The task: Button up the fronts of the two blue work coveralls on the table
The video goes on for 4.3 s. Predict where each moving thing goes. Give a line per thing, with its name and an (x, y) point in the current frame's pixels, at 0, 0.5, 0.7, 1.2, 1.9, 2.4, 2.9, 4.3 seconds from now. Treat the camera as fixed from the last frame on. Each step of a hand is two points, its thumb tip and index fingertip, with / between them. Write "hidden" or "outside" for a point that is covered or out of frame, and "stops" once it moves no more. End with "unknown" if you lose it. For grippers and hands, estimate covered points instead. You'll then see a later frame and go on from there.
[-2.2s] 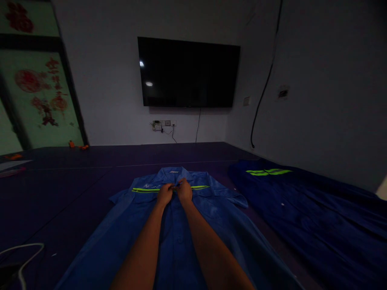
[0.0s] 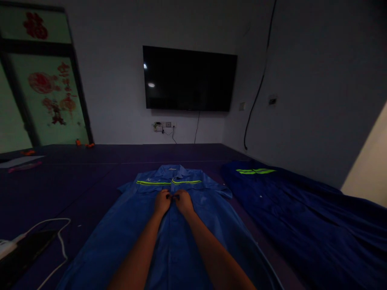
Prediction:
left hand: (171, 196)/(172, 197) (171, 195)/(175, 196) (171, 195)/(175, 196) (170, 195)/(172, 190) stops

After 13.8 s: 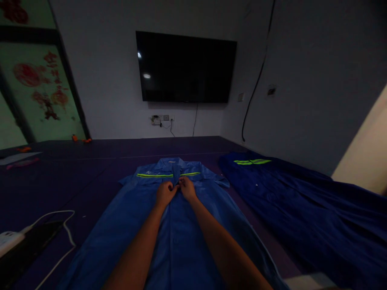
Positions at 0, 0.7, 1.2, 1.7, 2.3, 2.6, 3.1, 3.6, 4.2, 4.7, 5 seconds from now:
left hand: (177, 188)/(173, 191) (175, 202)/(172, 209) (175, 202)/(170, 212) (175, 202)/(172, 210) (174, 201)/(171, 210) (175, 202)/(171, 210) (176, 200)/(174, 208) (174, 204)/(172, 208) (173, 203)/(175, 208) (174, 202)/(172, 209) (173, 201)/(171, 210)
right hand: (181, 184)/(178, 180) (184, 208)/(178, 206) (177, 212)/(176, 210) (177, 211)/(176, 211) (177, 209)/(176, 210) (178, 209)/(176, 210) (179, 204)/(178, 206) (178, 205)/(177, 206) (179, 205)/(177, 207) (179, 204)/(178, 205) (179, 205)/(180, 205)

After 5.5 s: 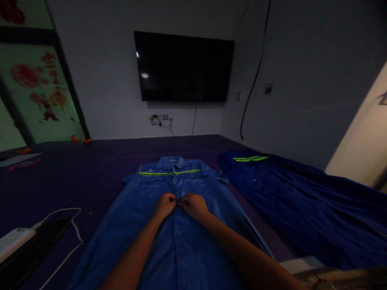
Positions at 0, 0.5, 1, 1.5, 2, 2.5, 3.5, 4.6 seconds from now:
left hand: (177, 200)/(177, 203) (177, 199)/(176, 198) (177, 199)/(176, 197) (177, 200)/(177, 198) (178, 200)/(177, 197) (175, 204)/(179, 198) (181, 201)/(178, 199) (184, 231)/(176, 236)
right hand: (180, 204)/(181, 205) (180, 205)/(180, 202) (180, 203)/(178, 203) (181, 204)/(178, 206) (180, 201)/(180, 202) (180, 201)/(180, 196) (185, 198)/(183, 196) (183, 238)/(181, 235)

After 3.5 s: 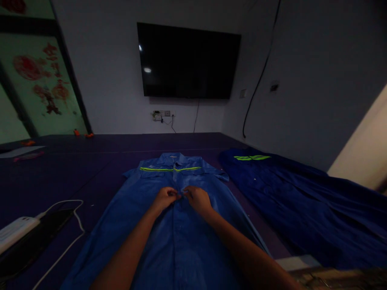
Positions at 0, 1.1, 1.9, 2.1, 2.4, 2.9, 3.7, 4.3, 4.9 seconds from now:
light blue short-sleeved work shirt: (176, 199) (175, 203) (175, 202) (175, 202) (174, 202) (174, 205) (174, 210) stops
left hand: (181, 197)/(178, 195) (183, 226)/(175, 230) (183, 224)/(178, 227) (184, 222)/(178, 226) (186, 218)/(179, 224) (187, 265)/(174, 265) (191, 281)/(179, 288) (193, 273)/(182, 281) (169, 188)/(167, 194)
right hand: (185, 194)/(183, 192) (182, 232)/(180, 230) (182, 229)/(181, 232) (182, 227)/(181, 229) (181, 226)/(183, 226) (188, 253)/(187, 252) outside (190, 279)/(191, 281) (184, 194)/(187, 206)

